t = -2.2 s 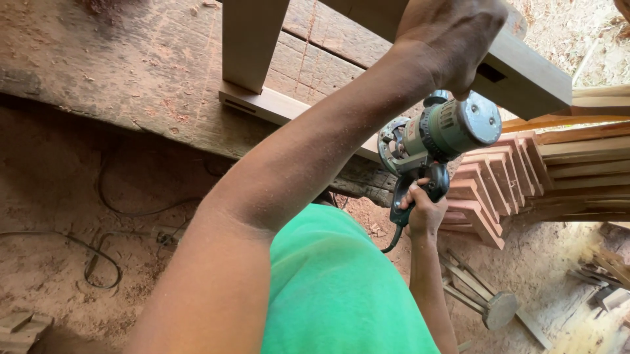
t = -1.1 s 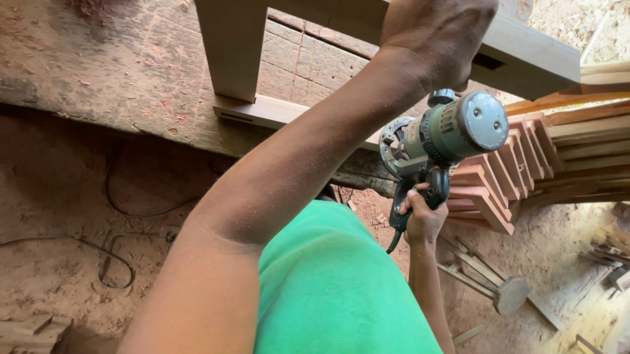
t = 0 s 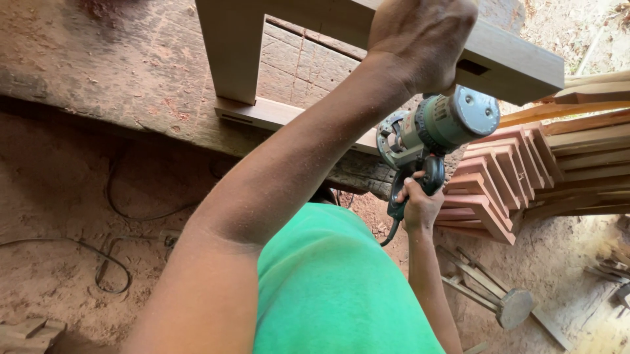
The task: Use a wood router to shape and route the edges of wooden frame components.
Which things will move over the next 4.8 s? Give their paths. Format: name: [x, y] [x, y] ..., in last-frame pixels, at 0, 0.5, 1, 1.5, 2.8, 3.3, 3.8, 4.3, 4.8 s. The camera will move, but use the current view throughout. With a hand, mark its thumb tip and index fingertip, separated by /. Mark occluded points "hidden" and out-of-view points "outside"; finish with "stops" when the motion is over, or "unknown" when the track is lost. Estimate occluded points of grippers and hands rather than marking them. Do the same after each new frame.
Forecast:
green electric wood router: [436, 133] [431, 140] [435, 177] [438, 209] [447, 215] [438, 201] [429, 210] [436, 185] [436, 201]
U-shaped wooden frame: [232, 49] [222, 38] [218, 13] [249, 7] [255, 59] [255, 40] [277, 2] outside [329, 10]
left hand: [432, 37]/[437, 44] [422, 19]/[418, 32] [435, 38]/outside [406, 4]/outside [338, 164]/[345, 153] [302, 141]/[263, 154] [316, 101]/[263, 95] [249, 78]/[211, 22] [419, 150]/[418, 148]
right hand: [410, 181]/[416, 176] [406, 195]/[413, 188] [408, 237]/[414, 226] [409, 253]/[411, 245] [424, 263]/[425, 254] [415, 247]/[415, 239] [410, 240]/[423, 214] [422, 233]/[421, 227] [419, 245]/[422, 237]

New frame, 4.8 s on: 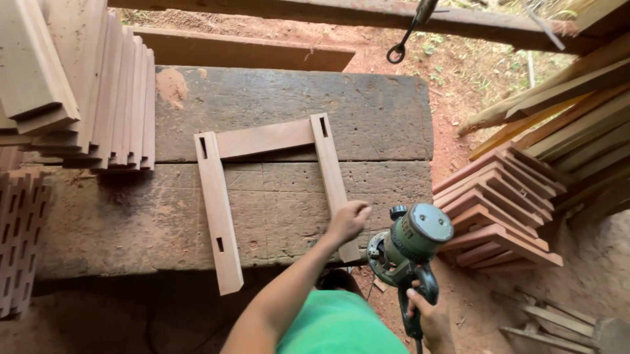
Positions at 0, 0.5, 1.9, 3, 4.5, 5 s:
green electric wood router: [409, 246] [408, 252] [380, 191] [370, 185] [375, 183] [373, 177]
left hand: [369, 209]/[371, 207] [412, 214]/[408, 216] [350, 200]/[339, 194] [340, 197]/[328, 182] [344, 195]/[333, 184] [335, 193]/[329, 189]
right hand: [413, 294]/[414, 285] [409, 305]/[410, 296] [378, 239]/[381, 238] [370, 234]/[372, 227] [372, 231]/[375, 226] [375, 225]/[379, 219]

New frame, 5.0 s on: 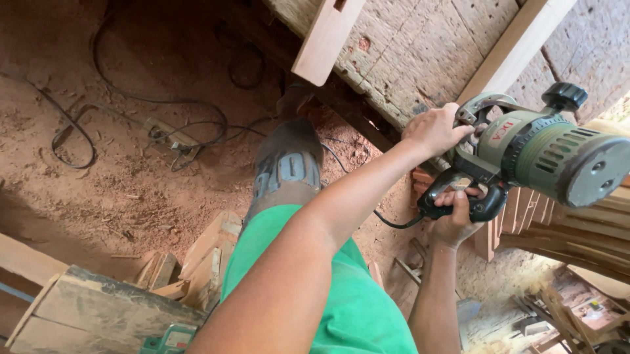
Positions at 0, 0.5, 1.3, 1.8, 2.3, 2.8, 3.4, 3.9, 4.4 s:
green electric wood router: [532, 152] [540, 117] [556, 74] [578, 37] [604, 13] [606, 13] [502, 140] [467, 188] [482, 199]
U-shaped wooden frame: [517, 44] [522, 15] outside outside outside outside outside outside outside
left hand: [470, 129]/[457, 114] outside [339, 0]/outside [336, 3]/outside [336, 4]/outside [336, 2]/outside [330, 4]/outside outside outside
right hand: [464, 193]/[473, 190] [473, 165]/[482, 162] [488, 130]/[498, 125] [507, 99]/[516, 91] [533, 77]/[546, 70] [532, 77]/[546, 70] [436, 183]/[453, 174] [408, 224]/[420, 220] [438, 240]/[449, 232]

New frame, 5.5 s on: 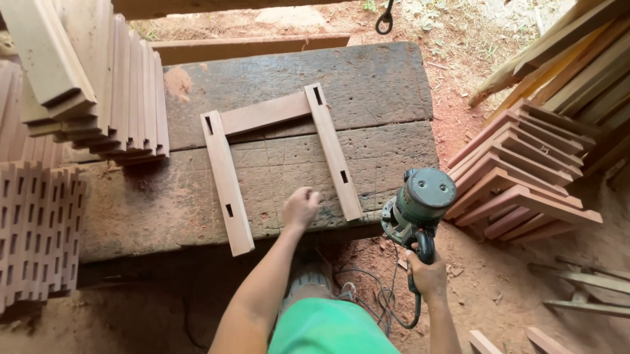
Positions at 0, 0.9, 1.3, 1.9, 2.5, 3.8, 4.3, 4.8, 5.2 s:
green electric wood router: [417, 206] [409, 211] [411, 208] [415, 209] [420, 208] [376, 187] [372, 174] [376, 166] [365, 167]
U-shaped wooden frame: [265, 113] [323, 108] [326, 169] [303, 213] [283, 222] stops
left hand: [314, 193]/[316, 197] [279, 213]/[284, 199] [257, 203]/[230, 212] [262, 221]/[227, 193] [365, 188]/[367, 183] [334, 155]/[335, 154] [345, 188]/[332, 175] [343, 186]/[330, 166] [341, 183]/[333, 161]
right hand: [409, 254]/[411, 247] [402, 258]/[403, 252] [405, 255]/[405, 250] [411, 255]/[412, 249] [419, 257]/[419, 245] [379, 232]/[381, 226] [382, 220]/[384, 217] [378, 219]/[380, 212] [367, 215]/[369, 208]

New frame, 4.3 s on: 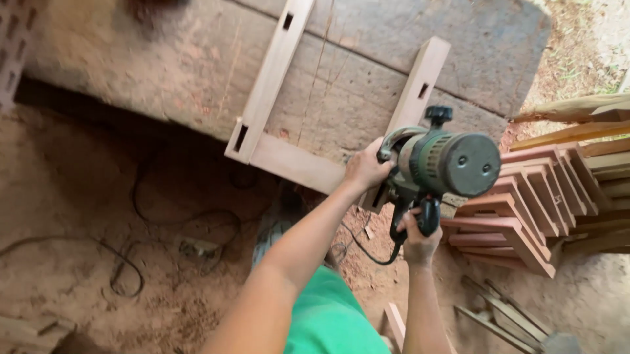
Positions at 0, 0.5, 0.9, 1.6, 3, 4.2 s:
green electric wood router: [433, 165] [448, 162] [438, 158] [438, 161] [426, 151] [442, 97]
left hand: [396, 163]/[388, 138] [394, 158]/[391, 127] [393, 152]/[399, 123] [391, 151]/[400, 121] [311, 138]/[306, 109] [307, 141]/[305, 114]
right hand: [410, 215]/[414, 213] [411, 216]/[418, 209] [406, 208]/[413, 202] [408, 213]/[411, 206] [395, 204]/[398, 198] [412, 149]/[418, 146]

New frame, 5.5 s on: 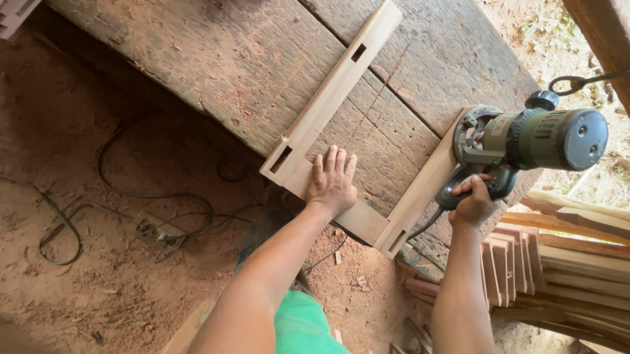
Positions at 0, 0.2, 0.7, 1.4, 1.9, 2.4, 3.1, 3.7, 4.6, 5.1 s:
green electric wood router: [522, 140] [525, 134] [528, 123] [528, 126] [471, 209] [454, 262] [450, 274] [444, 271] [405, 250] [366, 163]
U-shaped wooden frame: [333, 199] [333, 199] [332, 201] [331, 200] [337, 199] [342, 197] [346, 203] [392, 214] stops
left hand: [347, 184]/[351, 156] [346, 183]/[351, 155] [346, 183]/[350, 155] [345, 183]/[349, 153] [347, 182]/[352, 152] [353, 175]/[353, 145] [299, 171]/[281, 132] [452, 238]/[451, 230] [439, 207]/[430, 197] [381, 104]/[375, 100]
right hand: [478, 177]/[484, 176] [482, 170]/[489, 168] [490, 159]/[499, 158] [486, 164]/[494, 162] [429, 242]/[436, 241] [420, 297]/[427, 292] [415, 302]/[422, 298] [409, 302]/[412, 297] unknown

